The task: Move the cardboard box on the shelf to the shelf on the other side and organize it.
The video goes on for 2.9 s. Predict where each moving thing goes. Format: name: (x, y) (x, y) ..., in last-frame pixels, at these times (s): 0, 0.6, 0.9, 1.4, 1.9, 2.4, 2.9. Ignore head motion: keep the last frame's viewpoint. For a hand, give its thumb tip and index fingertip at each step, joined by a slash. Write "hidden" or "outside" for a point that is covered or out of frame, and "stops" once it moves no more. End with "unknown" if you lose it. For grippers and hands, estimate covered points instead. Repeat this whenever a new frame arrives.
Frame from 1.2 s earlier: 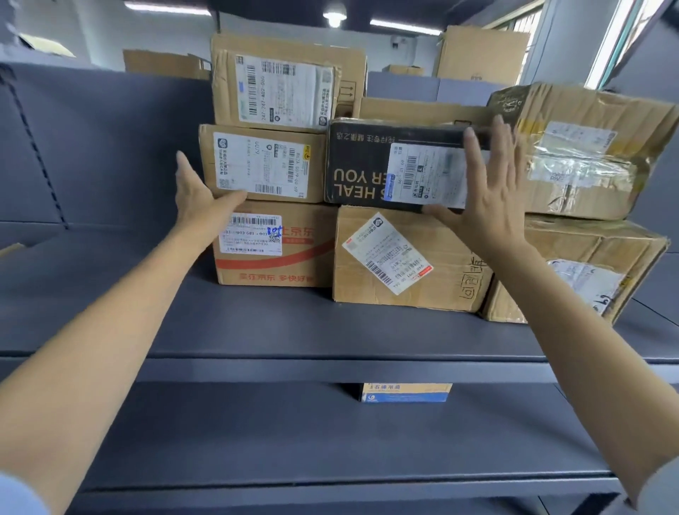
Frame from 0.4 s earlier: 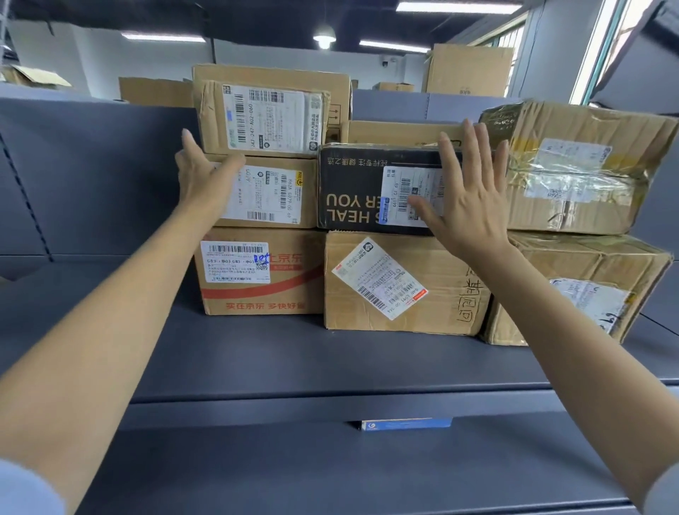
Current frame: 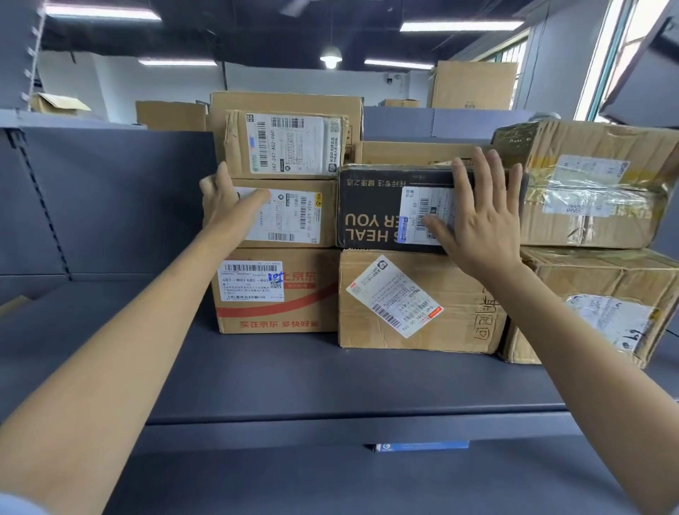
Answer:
left hand: (269, 188)/(235, 163) (227, 189)/(184, 176) (267, 214)/(213, 184) (353, 233)/(322, 206) (367, 248)/(328, 209) (389, 323)/(344, 276) (395, 354)/(399, 285)
right hand: (425, 207)/(461, 158) (652, 191)/outside (590, 228)/(666, 202) (570, 228)/(594, 198) (492, 257)/(498, 209) (505, 295)/(548, 250) (502, 327)/(536, 283)

